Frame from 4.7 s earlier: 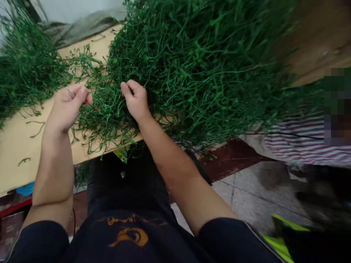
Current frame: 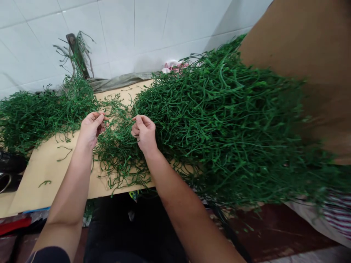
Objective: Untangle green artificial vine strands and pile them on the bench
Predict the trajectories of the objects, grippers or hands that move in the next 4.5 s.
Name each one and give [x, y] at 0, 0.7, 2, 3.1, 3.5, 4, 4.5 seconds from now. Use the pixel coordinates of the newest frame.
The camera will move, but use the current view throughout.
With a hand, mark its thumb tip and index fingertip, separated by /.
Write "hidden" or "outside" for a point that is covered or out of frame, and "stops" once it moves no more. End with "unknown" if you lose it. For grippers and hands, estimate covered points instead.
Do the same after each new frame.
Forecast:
left hand: [106, 115]/[102, 116] [118, 118]/[114, 120] [97, 114]/[98, 119] [118, 135]/[121, 139] [110, 110]/[110, 116] [109, 127]/[111, 135] [101, 136]/[101, 126]
right hand: [137, 115]/[134, 122] [120, 127]/[119, 133] [131, 125]/[139, 135] [127, 119]/[133, 129] [120, 118]/[124, 127] [108, 120]/[115, 127] [118, 101]/[124, 110]

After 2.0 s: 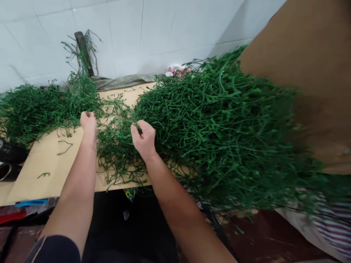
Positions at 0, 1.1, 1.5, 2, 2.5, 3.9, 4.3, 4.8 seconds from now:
left hand: [101, 111]/[101, 116] [120, 131]/[122, 136] [114, 107]/[113, 112] [111, 124]/[113, 131] [103, 132]/[104, 123] [109, 130]/[112, 134] [106, 121]/[109, 124] [98, 116]/[100, 114]
right hand: [133, 122]/[140, 133] [129, 117]/[134, 127] [122, 115]/[126, 124] [111, 117]/[118, 123] [122, 98]/[127, 107] [120, 109]/[126, 121] [113, 130]/[127, 136] [128, 127]/[130, 137]

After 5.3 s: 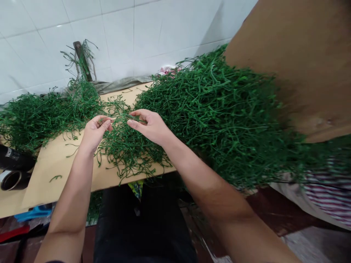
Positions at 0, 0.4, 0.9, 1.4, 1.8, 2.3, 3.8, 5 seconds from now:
tangled clump of green vine strands: [126, 145] [126, 145] [126, 145] [126, 145] [126, 145] [126, 145] [119, 139] [200, 40]
left hand: [113, 121]/[110, 120] [116, 129]/[118, 131] [111, 134]/[113, 134] [127, 120]/[124, 111] [136, 122]/[136, 130] [121, 129]/[122, 138] [16, 230]/[13, 224] [110, 140]/[109, 135]
right hand: [127, 123]/[129, 119] [129, 117]/[133, 123] [154, 96]/[157, 101] [136, 104]/[136, 111] [138, 96]/[143, 107] [176, 66]/[171, 84] [115, 157]/[118, 132] [201, 45]/[219, 25]

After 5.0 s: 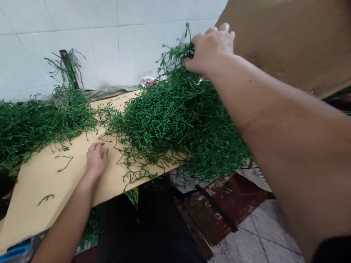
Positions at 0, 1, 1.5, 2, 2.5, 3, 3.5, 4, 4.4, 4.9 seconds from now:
handful of green vine strands: [137, 157] [130, 154] [145, 95] hidden hidden hidden hidden hidden hidden hidden
small tuft of green vine strands: [111, 118] [111, 118] [111, 118] [111, 118] [103, 100] [91, 74] [97, 125] [114, 131] stops
left hand: [106, 148]/[104, 143] [110, 134]/[108, 131] [105, 135]/[107, 134] [113, 139]/[115, 139] [112, 139]/[115, 139] [110, 139]/[112, 137] [84, 132]/[84, 132] [119, 143]/[118, 147] [117, 136]/[122, 139] [120, 138]/[120, 139]
right hand: [182, 62]/[193, 48] [114, 153]/[112, 138] [152, 90]/[142, 86] unknown

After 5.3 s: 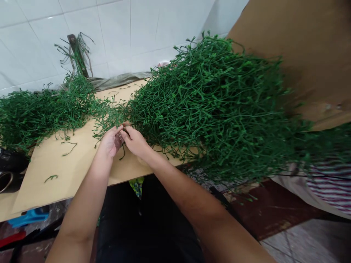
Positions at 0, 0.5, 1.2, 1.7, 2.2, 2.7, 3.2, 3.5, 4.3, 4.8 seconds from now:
small bunch of short green vine sprigs: [120, 137] [125, 134] [130, 136] [129, 135] [127, 135] [123, 133] [115, 132] [127, 131] [124, 130] [124, 129]
left hand: [123, 126]/[126, 124] [116, 121]/[119, 123] [128, 121]/[132, 125] [129, 122]/[139, 124] [128, 125]/[136, 123] [116, 121]/[126, 122] [111, 121]/[116, 123] [123, 121]/[132, 121] [116, 119]/[121, 121] [118, 117]/[128, 115]
right hand: [121, 132]/[123, 134] [127, 146]/[132, 154] [140, 145]/[141, 155] [186, 148]/[190, 152] [126, 130]/[130, 128] [130, 137]/[135, 144] [146, 167]/[154, 176] [170, 145]/[172, 145] [126, 140]/[134, 149] [134, 135]/[139, 128]

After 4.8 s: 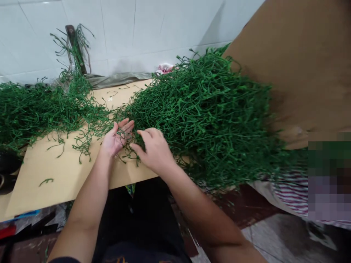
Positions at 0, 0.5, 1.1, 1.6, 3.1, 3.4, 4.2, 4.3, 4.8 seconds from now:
small bunch of short green vine sprigs: [122, 134] [124, 137] [118, 136] [123, 135] hidden hidden [112, 134] stops
left hand: [117, 122]/[128, 121] [118, 124]/[124, 128] [113, 123]/[122, 123] [118, 122]/[131, 121] [132, 137]/[134, 136] [138, 135]/[137, 139] [113, 119]/[116, 124] [113, 119]/[115, 124] [108, 120]/[108, 125]
right hand: [133, 144]/[138, 136] [127, 145]/[133, 151] [174, 166]/[189, 171] [122, 140]/[121, 143] [116, 128]/[122, 130] [125, 125]/[124, 124] [115, 131]/[118, 129] [115, 131]/[117, 130] [115, 139]/[116, 144]

